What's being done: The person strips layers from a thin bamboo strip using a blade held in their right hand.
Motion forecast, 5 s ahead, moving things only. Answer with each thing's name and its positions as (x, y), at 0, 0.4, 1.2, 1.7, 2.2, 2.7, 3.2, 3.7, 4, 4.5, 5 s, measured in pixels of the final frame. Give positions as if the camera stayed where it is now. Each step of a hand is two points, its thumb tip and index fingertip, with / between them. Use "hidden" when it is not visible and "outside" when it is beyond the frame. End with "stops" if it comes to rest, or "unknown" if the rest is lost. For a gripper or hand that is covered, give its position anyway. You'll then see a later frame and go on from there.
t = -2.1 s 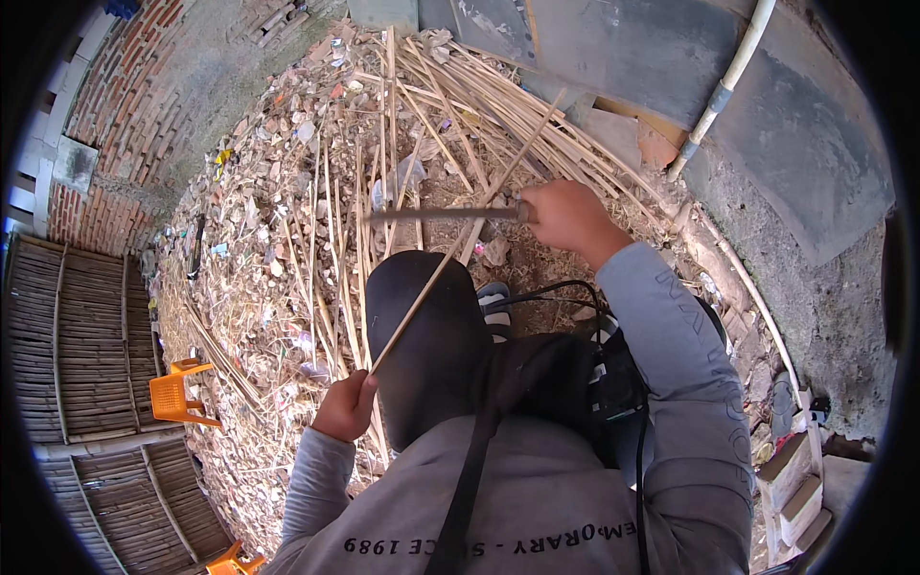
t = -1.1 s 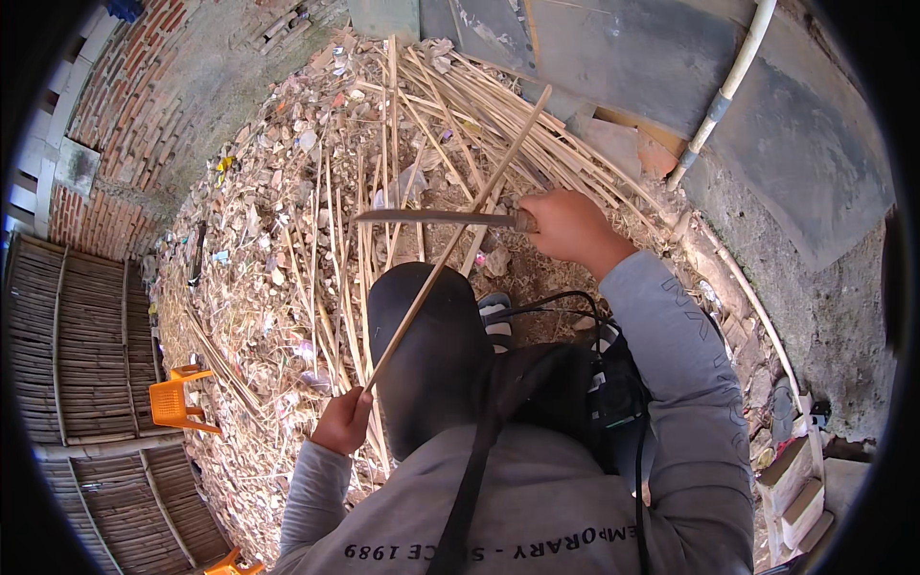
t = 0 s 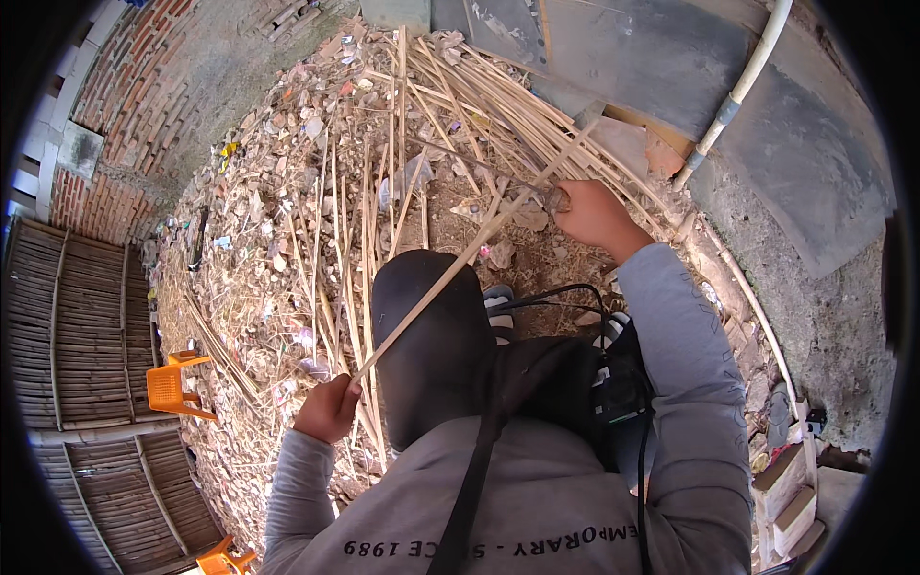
thin bamboo strip: (476, 247) (474, 242) (475, 239) (461, 237) (466, 248) (458, 247) (476, 237) (477, 240) (474, 236) (473, 234) (462, 232)
machete with wooden handle: (496, 171) (469, 208) (508, 182) (483, 188) (466, 217) (452, 244) (462, 216) (469, 208) (462, 212) (475, 188) (458, 204)
left hand: (358, 386)/(348, 398) (362, 385)/(361, 403) (355, 374)/(353, 395) (355, 383)/(356, 397) (358, 386)/(362, 394) (356, 380)/(358, 405) (361, 370)/(361, 386) stops
right hand: (560, 220)/(559, 196) (550, 230)/(544, 206) (562, 227)/(560, 208) (551, 220)/(556, 197) (547, 232)/(548, 218) (535, 240)/(528, 220) (542, 237)/(540, 221) (545, 232)/(542, 216) (538, 234)/(537, 219) (548, 230)/(546, 220) (536, 229)/(536, 214)

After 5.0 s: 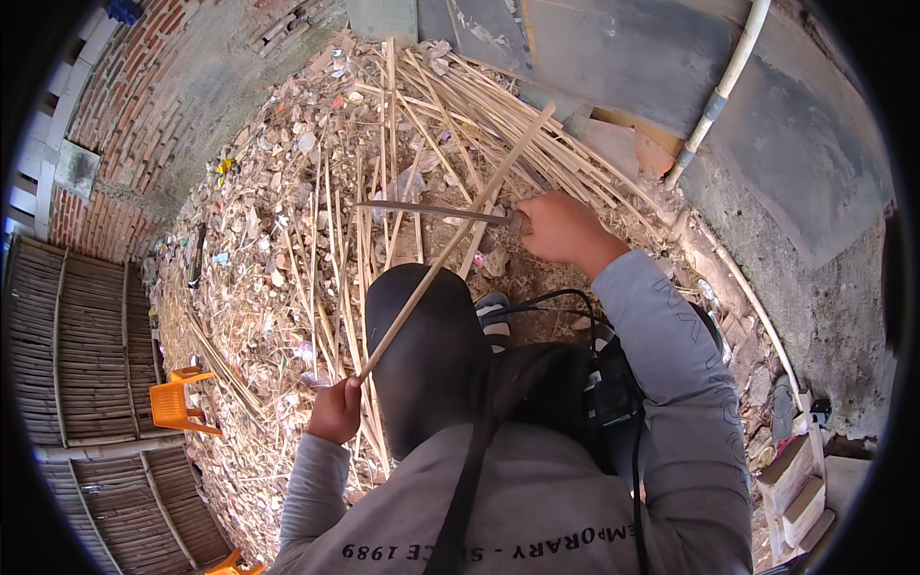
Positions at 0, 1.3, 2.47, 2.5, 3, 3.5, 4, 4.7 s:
thin bamboo strip: (457, 240) (459, 287) (459, 280) (460, 281) (459, 275) (457, 270) (453, 266) (447, 254)
machete with wooden handle: (451, 213) (463, 224) (476, 203) (485, 195) (456, 223) (488, 184) (460, 199) (468, 193)
left hand: (355, 374)/(355, 393) (331, 414)/(331, 430) (339, 404)/(338, 418) stops
right hand: (530, 235)/(530, 220) (538, 249)/(542, 232) (555, 233)/(552, 219) (557, 230)/(555, 217) (539, 240)/(536, 226) (555, 221)/(555, 207) (540, 232)/(540, 216) (549, 220)/(547, 200)

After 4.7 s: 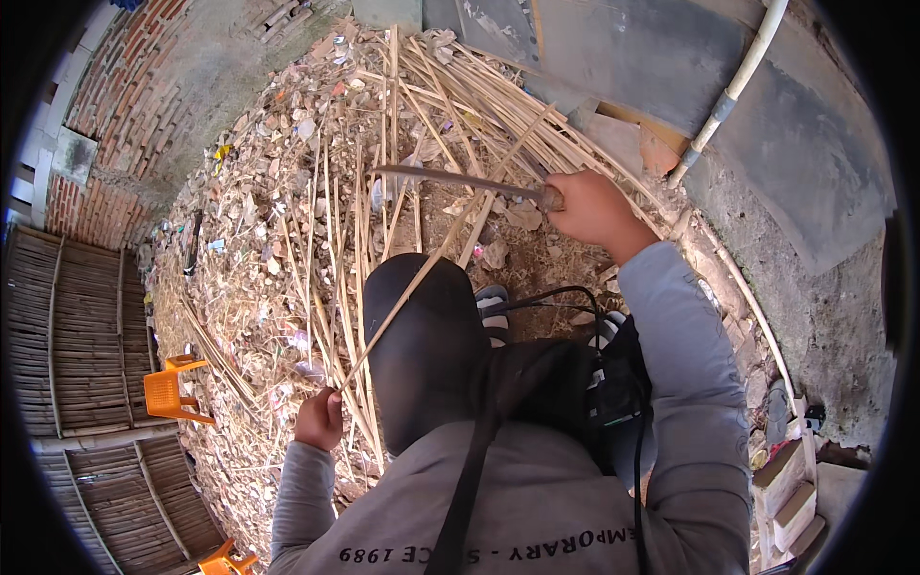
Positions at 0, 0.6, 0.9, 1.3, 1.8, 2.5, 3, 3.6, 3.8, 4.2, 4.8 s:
thin bamboo strip: (447, 244) (457, 271) (451, 274) (454, 262) (445, 259) (452, 261) (447, 249) (448, 258) (453, 252) (445, 243) (445, 253)
machete with wooden handle: (471, 183) (577, 80) (573, 76) (526, 72) (462, 194) (468, 184) (459, 187) (448, 224) (489, 170) (468, 181) (533, 161)
left hand: (337, 391)/(336, 406) (337, 398)/(331, 404) (361, 384)/(344, 370) (377, 367)/(368, 363) (375, 360)/(371, 377) (378, 359)/(368, 373) (375, 349)/(368, 366) stops
right hand: (554, 213)/(552, 193) (562, 159)/(570, 158) (554, 162)/(557, 159) (545, 171)/(551, 161) (535, 231)/(535, 217) (538, 221)/(544, 209) (528, 223)/(536, 206) (531, 232)/(529, 220) (547, 219)/(554, 203) (541, 220)/(545, 209) (565, 201)/(563, 184)

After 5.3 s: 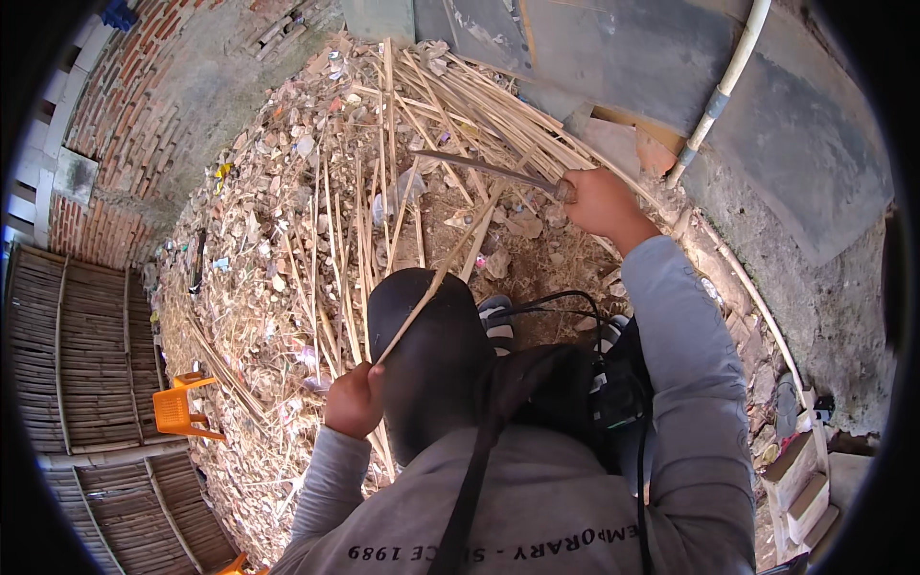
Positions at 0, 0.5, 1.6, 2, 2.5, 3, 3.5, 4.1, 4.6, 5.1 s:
thin bamboo strip: (444, 266) (446, 264) (454, 247) (344, 261) (431, 138) (496, 112) (532, 40) outside (478, 199) (469, 238)
machete with wooden handle: (500, 171) (480, 203) (565, 142) (514, 101) (516, 84) (495, 62) (449, 2) hidden (440, 220) (440, 271)
left hand: (377, 365)/(371, 381) (377, 369)/(371, 384) (366, 356)/(358, 374) (435, 265)/(414, 261) (559, 241)/(559, 234) (592, 266)/(585, 264) (576, 282)/(593, 244) (480, 176)/(474, 173) (381, 343)/(382, 358) (384, 377)/(376, 390)
right hand: (571, 204)/(569, 191) (560, 219)/(554, 202) (565, 170)/(577, 159) (527, 188)/(528, 173) (530, 190)/(516, 157) (555, 185)/(556, 171) (544, 110)/(544, 82) outside (518, 244)/(519, 221) (523, 263)/(522, 249)

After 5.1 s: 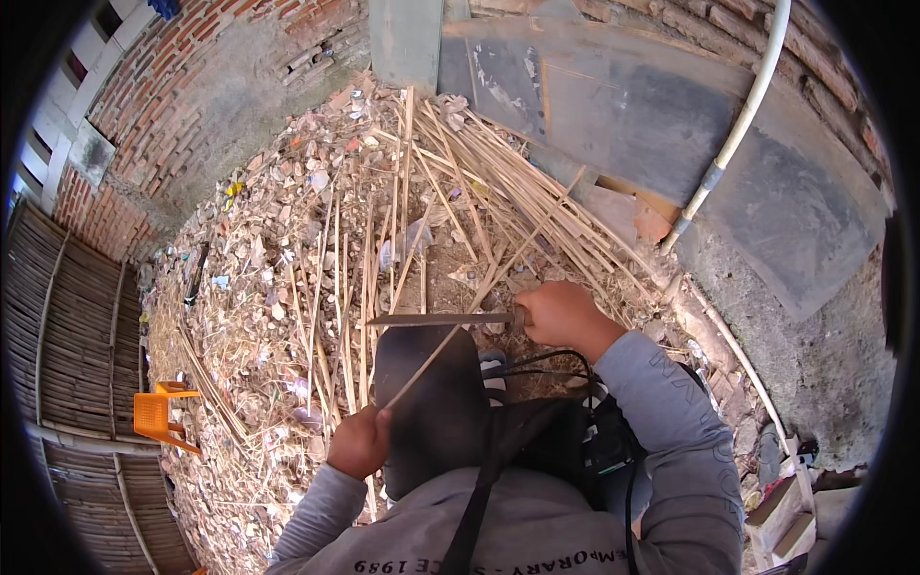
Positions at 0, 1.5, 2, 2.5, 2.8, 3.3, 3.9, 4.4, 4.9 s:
machete with wooden handle: (454, 319) (484, 266) (481, 267) (478, 282) (483, 263) (479, 284) (528, 224) (494, 266) (472, 281)
left hand: (388, 412)/(378, 424) (388, 405)/(376, 414) (386, 407)/(374, 420) (382, 409)/(372, 423) (379, 411)/(368, 428) stops
right hand: (533, 320)/(532, 307) (547, 299)/(545, 280) (551, 296)/(550, 276) (553, 290)/(548, 267) (559, 290)/(555, 267) (557, 294)/(549, 277) (582, 271)/(583, 255) (565, 290)/(560, 273) (545, 312)/(541, 297)

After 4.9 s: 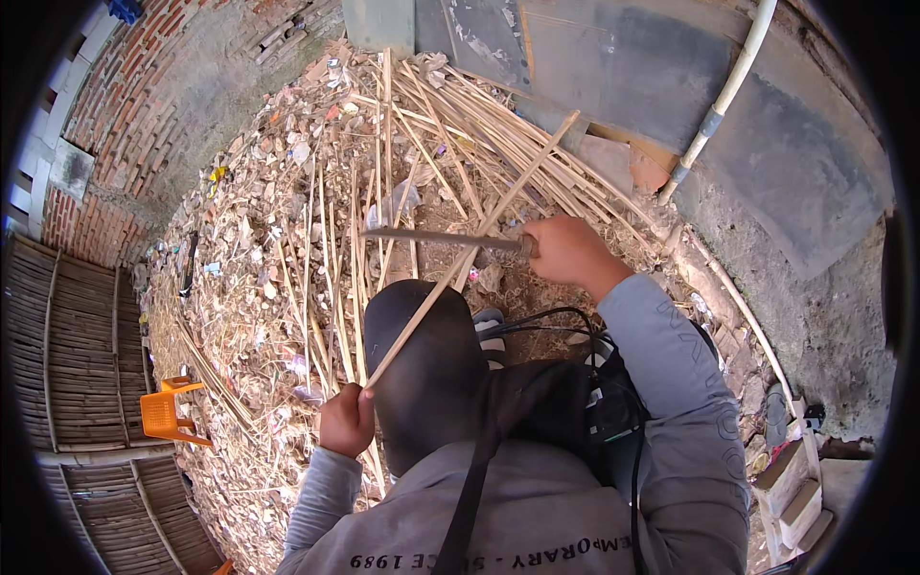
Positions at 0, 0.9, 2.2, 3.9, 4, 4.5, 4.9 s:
thin bamboo strip: (471, 249) (469, 242) (473, 247) (451, 266) (443, 268) (446, 271) (453, 267)
machete with wooden handle: (457, 239) (454, 235) (482, 209) (459, 259) (497, 203) (502, 195) (485, 217)
left hand: (369, 390)/(360, 405) (373, 385)/(362, 400) (370, 391)/(365, 406) (341, 411)/(339, 423) (335, 415)/(334, 426) (336, 412)/(332, 424) (342, 411)/(338, 423)
right hand: (537, 267)/(533, 251) (537, 255)/(535, 236) (559, 244)/(553, 221) (545, 246)/(535, 227) (569, 229)/(567, 211) (570, 234)/(565, 218) (561, 238)/(555, 220)

